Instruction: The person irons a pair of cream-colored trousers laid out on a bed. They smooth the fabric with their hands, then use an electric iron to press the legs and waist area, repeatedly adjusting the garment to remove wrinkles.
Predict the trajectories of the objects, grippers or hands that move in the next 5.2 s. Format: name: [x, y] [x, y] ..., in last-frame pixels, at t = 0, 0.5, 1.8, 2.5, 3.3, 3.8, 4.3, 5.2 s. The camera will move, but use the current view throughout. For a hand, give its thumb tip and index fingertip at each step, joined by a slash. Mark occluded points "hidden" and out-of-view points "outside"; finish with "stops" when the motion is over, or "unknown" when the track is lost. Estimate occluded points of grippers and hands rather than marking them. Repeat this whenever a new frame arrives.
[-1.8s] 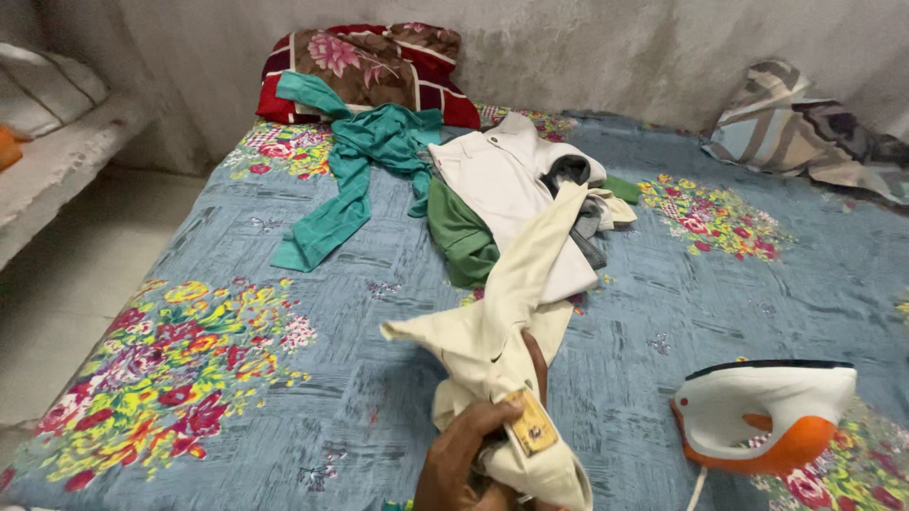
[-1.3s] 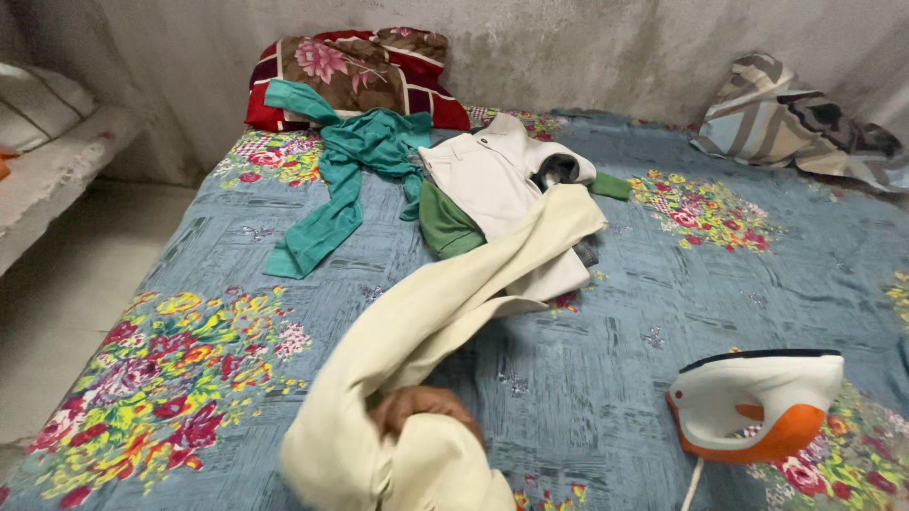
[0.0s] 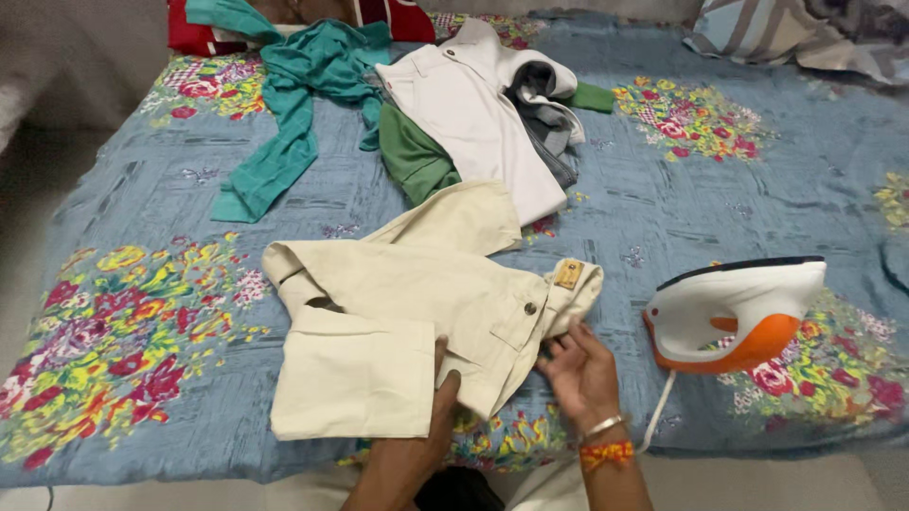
cream-colored trousers: [426, 298] [439, 328] [450, 334] [448, 284] [408, 248] [421, 314] [368, 355] [334, 332]
left hand: [446, 397]/[452, 364] [479, 443]/[486, 419] [576, 440]/[587, 414] [380, 362]/[374, 347] [317, 303]/[317, 274] [342, 339]/[321, 318] [101, 392]/[108, 348] [158, 376]/[149, 352]
right hand: [572, 323]/[559, 305] [576, 248]/[569, 229] [593, 247]/[618, 206] [417, 331]/[412, 296] [402, 255]/[421, 187] [368, 390]/[320, 336] [379, 327]/[374, 301] [209, 310]/[210, 278]

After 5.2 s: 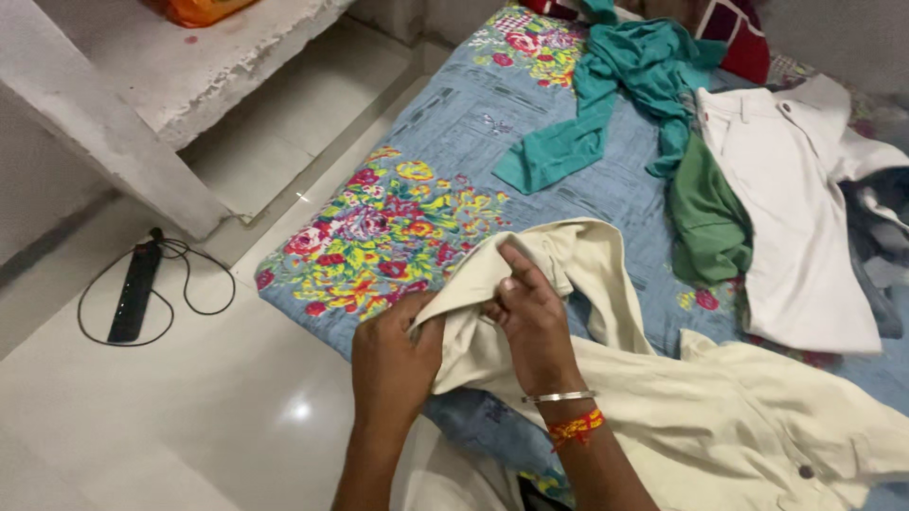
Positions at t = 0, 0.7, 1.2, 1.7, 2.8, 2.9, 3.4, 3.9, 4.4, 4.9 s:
cream-colored trousers: [604, 376] [561, 352] [572, 375] [624, 411] [610, 412] [640, 423] [611, 403] [699, 445] [625, 407] [628, 403]
left hand: [440, 318]/[438, 290] [351, 292]/[375, 274] [513, 359]/[490, 316] [630, 356]/[625, 294] [556, 336]/[519, 309] [625, 376]/[605, 335] [779, 447]/[783, 377] [889, 437]/outside [692, 377]/[712, 365] [622, 337]/[624, 305]
right hand: [502, 283]/[502, 248] [429, 284]/[433, 250] [634, 382]/[637, 351] outside/[777, 502] outside/[774, 503] outside outside outside outside [677, 353]/[708, 328]

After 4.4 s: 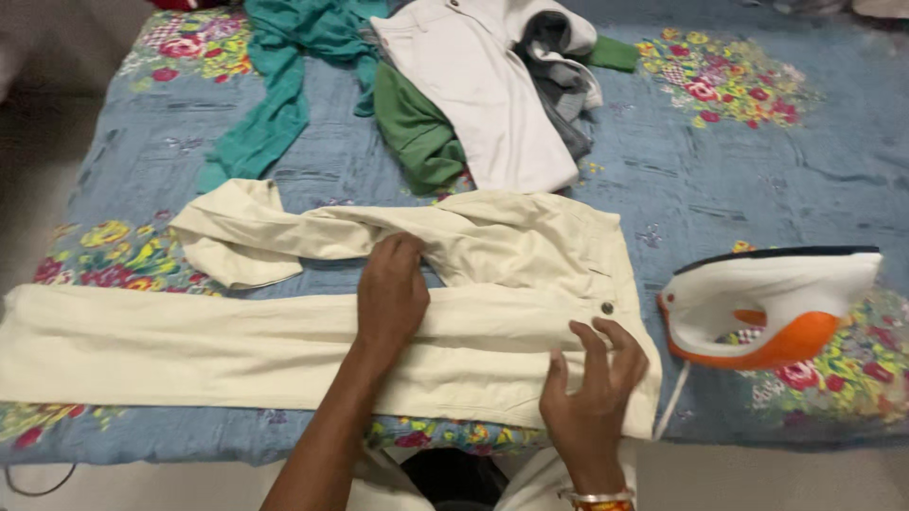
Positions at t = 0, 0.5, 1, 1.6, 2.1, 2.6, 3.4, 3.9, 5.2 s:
cream-colored trousers: [348, 326] [385, 317] [371, 315] [365, 306] [363, 335] [351, 344] [350, 323] [336, 322] [247, 270]
left hand: [412, 266]/[420, 248] [357, 265]/[341, 238] [326, 241]/[306, 229] [298, 228]/[282, 224] [337, 276]/[317, 246] [297, 273]/[237, 252] [200, 272]/[212, 241] [220, 242]/[216, 242] [87, 282]/[18, 245]
right hand: [556, 357]/[574, 323] [402, 253]/[407, 219] [433, 263]/[411, 240] [420, 277]/[399, 257] [352, 255]/[344, 226] [337, 260]/[324, 243] [349, 248]/[335, 234] [350, 260]/[346, 258] [82, 209]/[64, 179]

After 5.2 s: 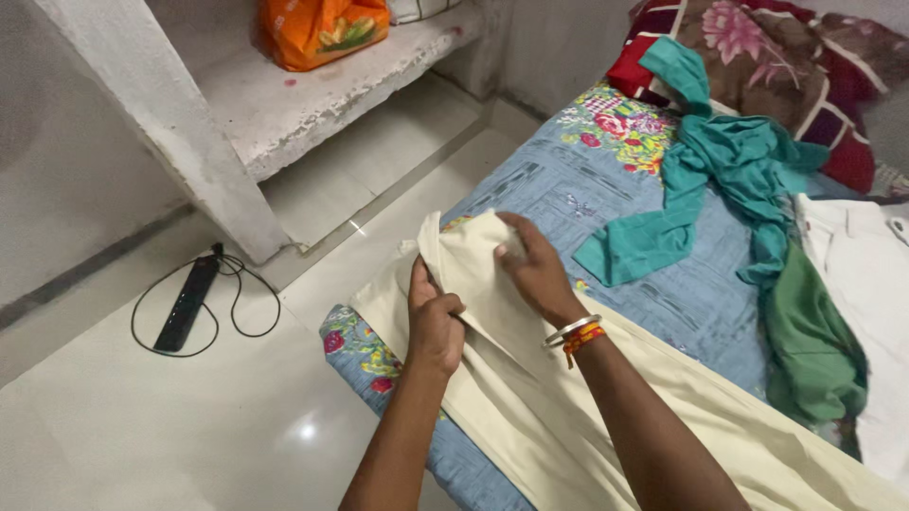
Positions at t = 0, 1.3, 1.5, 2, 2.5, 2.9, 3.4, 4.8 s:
cream-colored trousers: [582, 390] [612, 371] [568, 401] [642, 462] [622, 466] [640, 462] [637, 456] [656, 499]
left hand: [463, 305]/[436, 240] [430, 280]/[404, 230] [458, 290]/[465, 260] [601, 418]/[596, 371] outside/[725, 470] outside/[772, 466] outside/[818, 460] outside
right hand: [501, 249]/[502, 217] [509, 274]/[516, 222] [568, 385]/[574, 338] outside/[710, 490] outside outside outside outside

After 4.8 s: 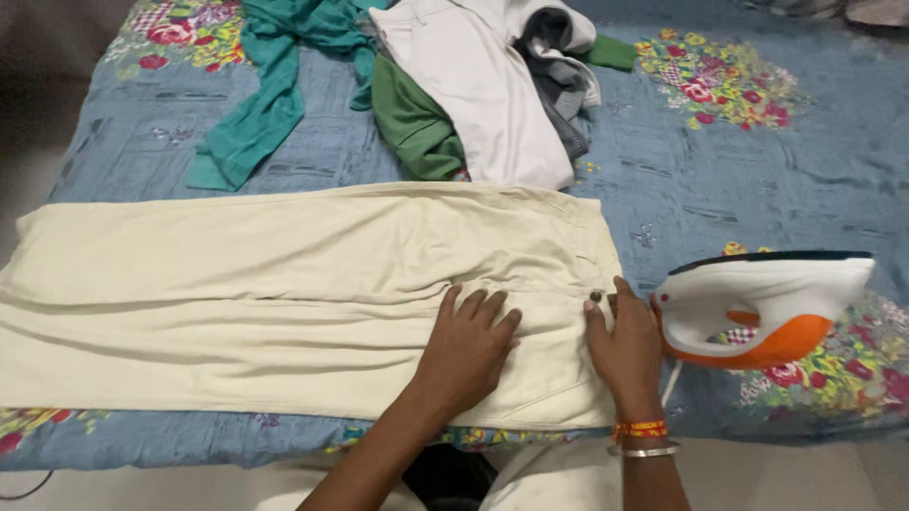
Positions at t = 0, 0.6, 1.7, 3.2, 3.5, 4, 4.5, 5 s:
cream-colored trousers: [341, 305] [393, 302] [356, 292] [329, 297] [323, 295] [318, 299] [333, 296] [328, 295]
left hand: [510, 344]/[514, 313] [598, 257]/[596, 251] [423, 410]/[415, 358] [418, 195]/[406, 149] [421, 265]/[422, 216] [386, 286]/[399, 271] [455, 291]/[467, 273] [405, 305]/[422, 277]
right hand: [589, 303]/[616, 277] [622, 318]/[631, 314] [506, 399]/[507, 372] [494, 193]/[501, 156] [480, 243]/[487, 201] [465, 303]/[462, 263] [540, 275]/[561, 240] [505, 306]/[515, 267]

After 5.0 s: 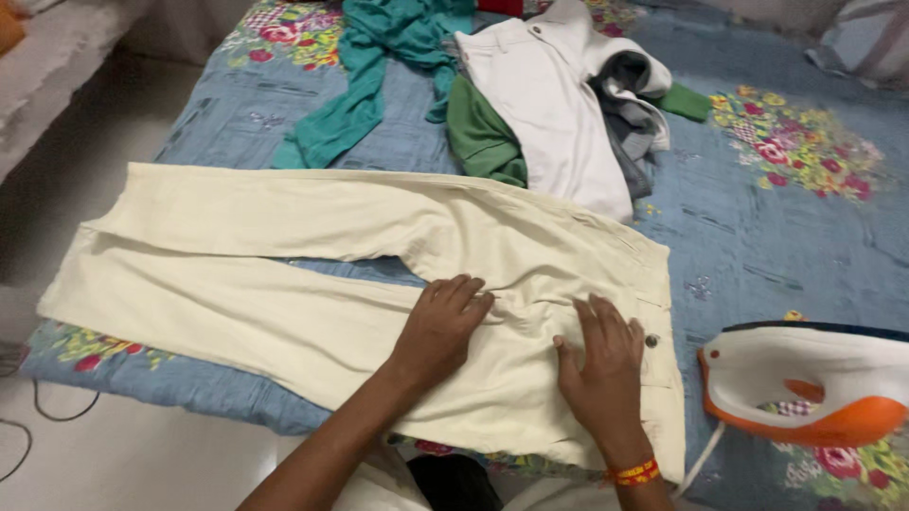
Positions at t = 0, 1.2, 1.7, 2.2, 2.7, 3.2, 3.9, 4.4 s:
cream-colored trousers: [391, 298] [346, 231] [287, 205] [296, 221] [348, 250] [346, 248] [343, 247] [371, 268]
left hand: [461, 322]/[483, 297] [178, 239]/[139, 215] [73, 199]/[45, 176] [52, 198]/[11, 177] [246, 179]/[251, 163] [249, 184]/[253, 178] [266, 189]/[235, 156] [322, 261]/[317, 224]
right hand: [561, 340]/[577, 303] [242, 243]/[225, 224] [164, 238]/[159, 225] [151, 235]/[138, 222] [356, 184]/[355, 172] [358, 174]/[365, 173] [342, 219]/[341, 179] [400, 261]/[411, 217]

